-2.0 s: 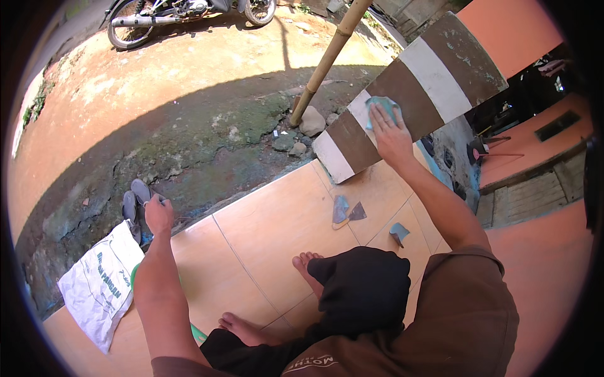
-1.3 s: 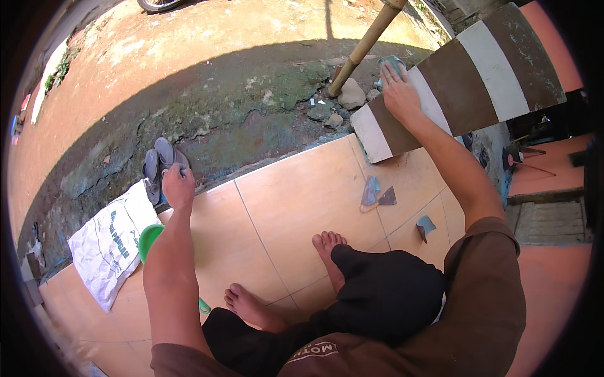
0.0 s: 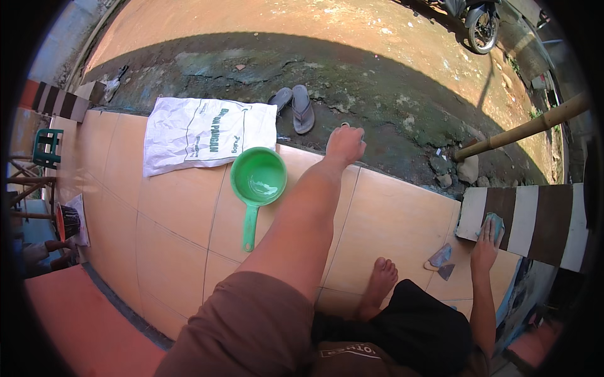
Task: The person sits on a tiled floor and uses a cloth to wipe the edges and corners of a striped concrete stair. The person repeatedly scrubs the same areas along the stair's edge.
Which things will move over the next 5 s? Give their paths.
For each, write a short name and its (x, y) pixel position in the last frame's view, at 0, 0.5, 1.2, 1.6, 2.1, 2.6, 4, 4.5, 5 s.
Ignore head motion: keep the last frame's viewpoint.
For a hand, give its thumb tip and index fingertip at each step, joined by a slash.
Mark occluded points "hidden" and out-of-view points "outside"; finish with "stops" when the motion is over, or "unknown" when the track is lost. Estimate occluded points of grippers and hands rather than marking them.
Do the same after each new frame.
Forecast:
blue-green sanding cloth: (494, 227) (491, 222) (484, 236) (465, 238) (465, 234) (481, 236) hidden (514, 206) (517, 204)
small dark handheld tool: (361, 139) (355, 136) (359, 128) (329, 132) (338, 133) (331, 135) hidden (326, 116) (326, 124)
left hand: (360, 143)/(356, 139) (356, 140)/(352, 138) (359, 131)/(357, 127) (334, 134)/(331, 131) (342, 135)/(339, 132) (335, 135)/(332, 132) (347, 132)/(342, 127) (330, 118)/(325, 117) (330, 125)/(326, 123)
right hand: (488, 238)/(494, 220) (483, 235)/(491, 217) (473, 245)/(481, 229) (454, 245)/(461, 234) (463, 238)/(475, 230) (481, 243)/(495, 237) unknown

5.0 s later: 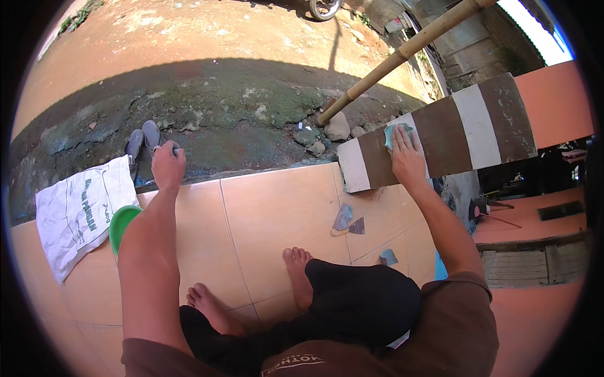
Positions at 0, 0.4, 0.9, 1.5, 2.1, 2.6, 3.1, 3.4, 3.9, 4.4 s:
blue-green sanding cloth: (397, 136) (399, 149) (429, 168) (462, 157) (398, 155) (347, 155) (370, 185) (345, 156) (348, 173) (347, 178)
small dark handheld tool: (176, 151) (179, 151) (191, 143) (181, 146) (176, 148) (162, 164) (178, 149) (172, 162) (162, 163) (168, 164)
left hand: (179, 151)/(175, 150) (182, 151)/(179, 152) (192, 143)/(189, 142) (183, 146)/(181, 146) (181, 149)/(178, 148) (167, 164)/(164, 163) (183, 150)/(180, 148) (178, 162)/(175, 160) (168, 161)/(165, 161) (174, 162)/(171, 160)
right hand: (396, 148)/(399, 128) (399, 162)/(401, 142) (427, 176)/(436, 158) (450, 169)/(461, 149) (393, 173)/(394, 152) (344, 170)/(343, 154) (365, 200)/(367, 181) (342, 172)/(343, 159) (347, 188)/(348, 172) (344, 194)/(344, 187)

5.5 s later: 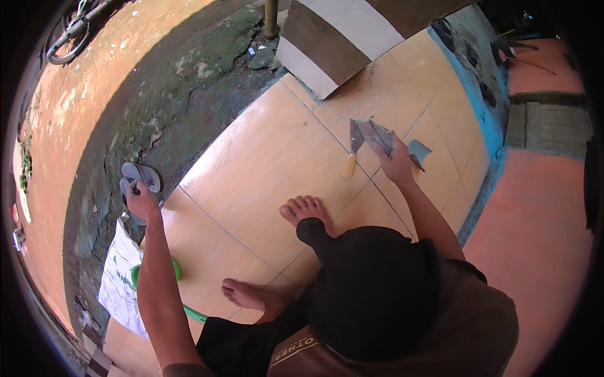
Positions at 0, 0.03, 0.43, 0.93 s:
blue-green sanding cloth: (381, 137) (400, 137) (418, 169) (433, 138)
worn blue-grey sandpaper piece: (370, 135) (388, 134) (411, 174) (425, 147)
small dark handheld tool: (135, 188) (135, 190) (125, 181) (104, 267)
left hand: (140, 181)/(139, 181) (139, 183)/(139, 183) (127, 173)/(128, 171) (106, 263)/(104, 257)
right hand: (377, 146)/(384, 133) (390, 144)/(397, 133) (414, 182)/(416, 175) (441, 159)/(445, 147)

